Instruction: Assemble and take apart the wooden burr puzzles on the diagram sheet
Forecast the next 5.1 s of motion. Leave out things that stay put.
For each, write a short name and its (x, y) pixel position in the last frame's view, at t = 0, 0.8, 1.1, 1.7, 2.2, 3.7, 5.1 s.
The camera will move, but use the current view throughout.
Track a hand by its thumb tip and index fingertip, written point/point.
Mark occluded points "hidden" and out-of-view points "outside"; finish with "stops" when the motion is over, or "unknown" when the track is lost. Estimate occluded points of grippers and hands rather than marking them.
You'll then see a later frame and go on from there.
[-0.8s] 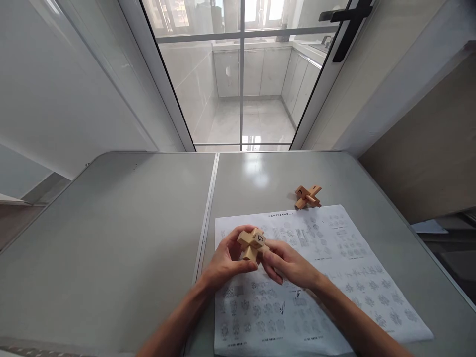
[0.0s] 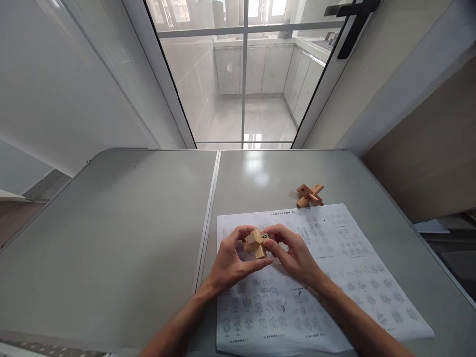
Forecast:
left hand: (272, 262)/(258, 235) (271, 262)/(257, 233) (267, 256)/(255, 232) (263, 252)/(259, 234) (270, 259)/(255, 228) (266, 268)/(255, 229) (274, 265)/(259, 236)
right hand: (265, 240)/(262, 240) (265, 241)/(265, 244) (264, 239)/(266, 244) (264, 236)/(274, 250) (271, 232)/(269, 238) (261, 245)/(265, 251) (267, 238)/(265, 241)

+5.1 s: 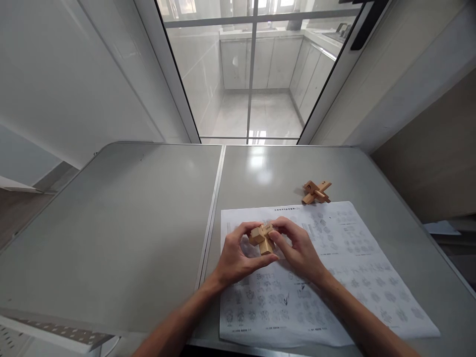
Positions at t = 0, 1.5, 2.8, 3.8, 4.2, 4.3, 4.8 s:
left hand: (278, 258)/(264, 229) (273, 255)/(268, 229) (265, 242)/(262, 227) (261, 238)/(259, 234) (263, 240)/(259, 236) (263, 239)/(259, 235) (277, 261)/(268, 223)
right hand: (272, 231)/(269, 234) (270, 243)/(256, 232) (280, 226)/(263, 230) (278, 230)/(262, 237) (283, 232)/(264, 242) (283, 232)/(264, 243) (281, 232)/(258, 238)

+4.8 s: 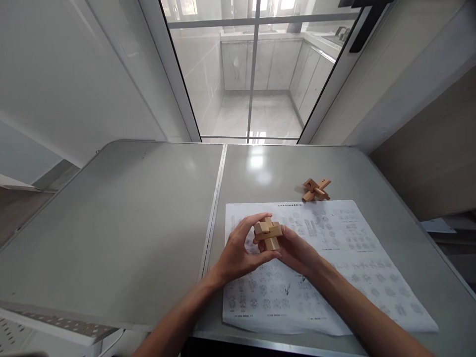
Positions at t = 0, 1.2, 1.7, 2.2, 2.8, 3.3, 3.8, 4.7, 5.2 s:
pale wooden burr puzzle: (268, 233) (262, 232) (263, 234) (266, 231) (262, 227) (262, 227) (262, 230) (266, 236) (255, 225)
left hand: (278, 255)/(269, 217) (273, 246)/(263, 216) (272, 245)/(268, 220) (271, 242)/(263, 217) (271, 242)/(256, 217) (271, 242)/(260, 216) (268, 242)/(262, 219) (266, 242)/(270, 225) (261, 234)/(249, 216)
right hand: (282, 226)/(259, 233) (275, 220)/(257, 230) (270, 225)/(278, 240) (284, 221)/(281, 233) (274, 219)/(273, 220) (267, 227)/(265, 223) (273, 224)/(273, 232) (273, 239)/(287, 251) (281, 215)/(277, 223)

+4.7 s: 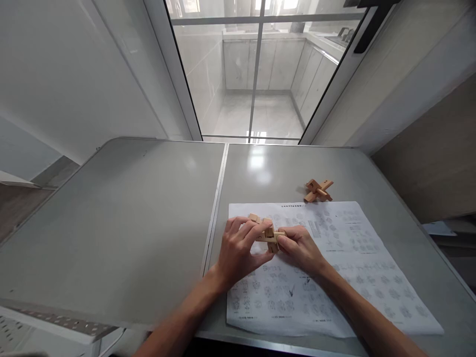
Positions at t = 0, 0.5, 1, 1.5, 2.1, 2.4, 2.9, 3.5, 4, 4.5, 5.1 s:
pale wooden burr puzzle: (268, 236) (258, 224) (255, 225) (256, 225) (251, 226) (250, 227) (237, 217) (232, 218) stops
pale notched wooden puzzle piece: hidden (278, 206) (268, 211) (268, 211) (260, 217) (251, 215) (240, 212) stops
brown wooden cross puzzle: (318, 191) (318, 191) (318, 191) (318, 191) (318, 191) (318, 191) (318, 191) (324, 191) (275, 221) (267, 237) (267, 234)
left hand: (268, 242)/(272, 225) (263, 234)/(251, 215) (257, 235)/(248, 221) (263, 236)/(249, 212) (257, 231)/(249, 212) (260, 232)/(250, 211) (250, 221)/(235, 206) (256, 223)/(247, 205) (268, 240)/(255, 206) (279, 277)/(270, 218) (282, 270)/(268, 216)
right hand: (275, 239)/(289, 252) (284, 215)/(279, 223) (271, 220)/(271, 231) (274, 220)/(270, 218) (269, 227)/(261, 218) (268, 232)/(253, 224) (287, 208)/(281, 210) (320, 196)/(320, 203) (285, 233)/(300, 249) (279, 237)/(292, 253) (274, 229)/(286, 244)

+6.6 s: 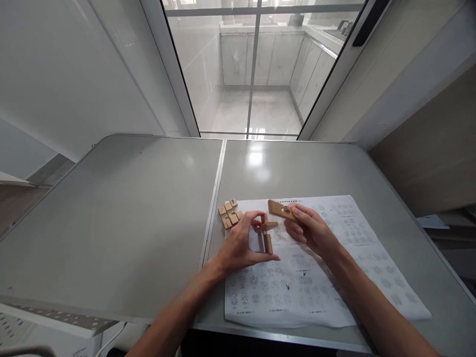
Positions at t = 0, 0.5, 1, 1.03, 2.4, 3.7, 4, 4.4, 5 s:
brown notched wooden slat: (283, 211) (267, 210) (262, 212) stops
brown wooden slat with oval slot: (266, 226) (268, 228) (265, 225) (265, 225) (273, 215) (269, 213) (277, 205) (274, 203) (266, 206)
left hand: (280, 265)/(265, 216) (283, 265)/(272, 218) (280, 259)/(262, 209) (280, 259)/(262, 209) (274, 238)/(279, 213) (275, 243)/(265, 227) (271, 244)/(265, 224) (271, 242)/(264, 227) (269, 240)/(269, 231)
right hand: (290, 208)/(286, 219) (277, 209)/(276, 217) (289, 208)/(279, 210) (286, 211)/(278, 212) (278, 216)/(278, 221) (283, 205)/(278, 210) (293, 198)/(289, 206) (286, 203)/(286, 203) (275, 214)/(272, 208)

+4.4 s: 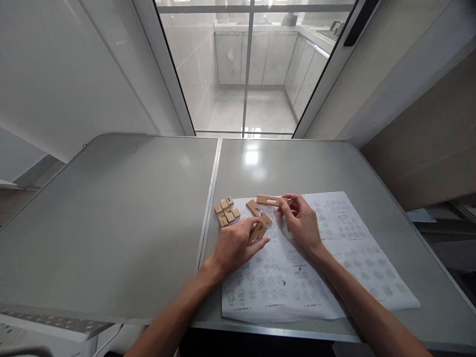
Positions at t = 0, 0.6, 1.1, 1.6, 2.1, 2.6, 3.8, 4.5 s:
brown wooden cross puzzle: (257, 232) (260, 234) (254, 231) (250, 233) (246, 251) (242, 253) (236, 253) (236, 253)
brown notched wooden slat: (259, 213) (257, 212) (257, 214) (256, 222) (249, 238) (248, 239) (237, 238) (237, 238)
brown wooden slat with oval slot: (270, 201) (262, 204) (258, 206) (255, 213) (251, 228) (248, 229) (236, 227) (236, 227)
left hand: (267, 239)/(260, 225) (265, 238)/(265, 229) (260, 236)/(253, 207) (258, 233)/(246, 201) (241, 212)/(242, 202) (241, 212)/(243, 201) (205, 187)/(207, 186) (214, 196)/(214, 195)
right hand: (282, 200)/(282, 201) (270, 212)/(268, 206) (268, 215)/(263, 208) (265, 221)/(263, 220) (256, 237)/(252, 232) (254, 261)/(246, 227) (266, 215)/(263, 214) (265, 212)/(264, 217)

